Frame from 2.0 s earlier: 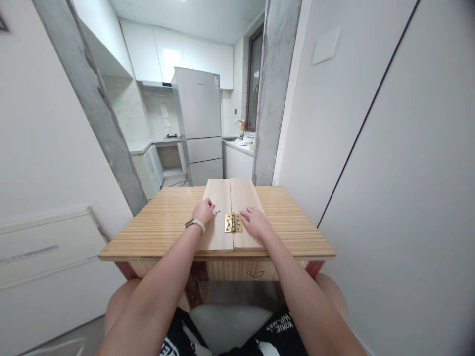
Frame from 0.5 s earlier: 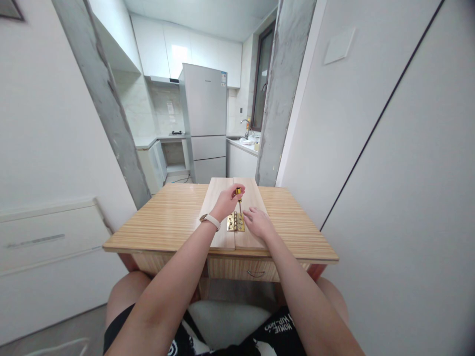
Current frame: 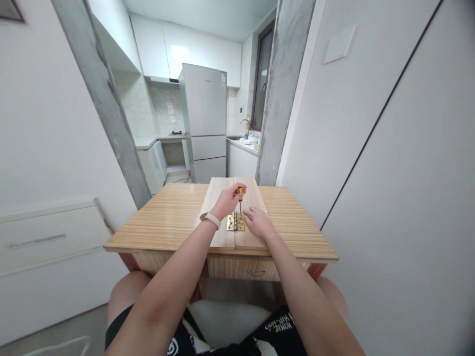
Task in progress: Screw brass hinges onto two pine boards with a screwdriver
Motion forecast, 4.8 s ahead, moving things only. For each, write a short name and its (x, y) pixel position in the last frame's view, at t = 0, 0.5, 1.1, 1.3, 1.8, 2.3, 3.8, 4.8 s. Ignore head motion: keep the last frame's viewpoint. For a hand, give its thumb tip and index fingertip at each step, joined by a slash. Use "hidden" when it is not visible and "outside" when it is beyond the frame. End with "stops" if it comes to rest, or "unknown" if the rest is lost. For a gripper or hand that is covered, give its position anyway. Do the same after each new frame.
left hand: (243, 194)/(247, 190) (245, 195)/(249, 190) (246, 194)/(251, 186) (241, 194)/(242, 180) (226, 221)/(218, 205) (226, 221)/(219, 207) stops
right hand: (244, 216)/(243, 211) (245, 216)/(243, 212) (241, 199)/(246, 184) (240, 199)/(240, 185) (243, 197)/(242, 186) (248, 195)/(247, 185) (243, 188)/(243, 185) (243, 190)/(243, 185)

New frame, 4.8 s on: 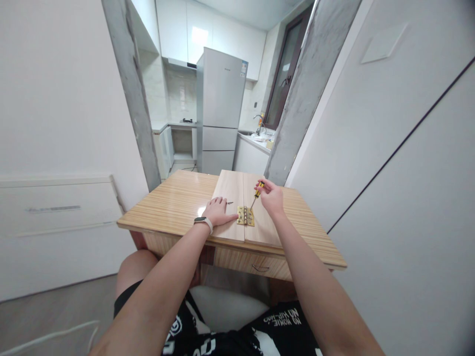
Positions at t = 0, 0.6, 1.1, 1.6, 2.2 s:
right hand: (257, 186)/(258, 181) (256, 185)/(257, 181) (260, 180)/(261, 184) (258, 177)/(261, 186) (256, 186)/(263, 189)

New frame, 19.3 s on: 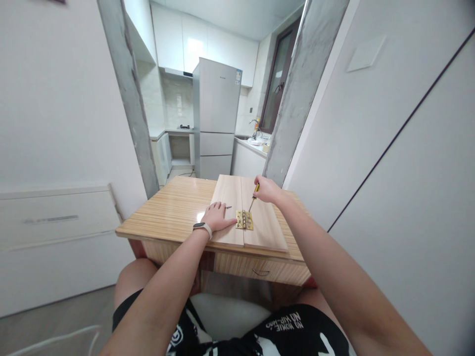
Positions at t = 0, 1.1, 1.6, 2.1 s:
yellow and black screwdriver: (255, 195) hidden (253, 215) hidden
small dark screw: (249, 212) hidden hidden (229, 206)
right hand: (255, 194)/(255, 185) (250, 211)/(249, 211) (231, 211)/(231, 208) unknown

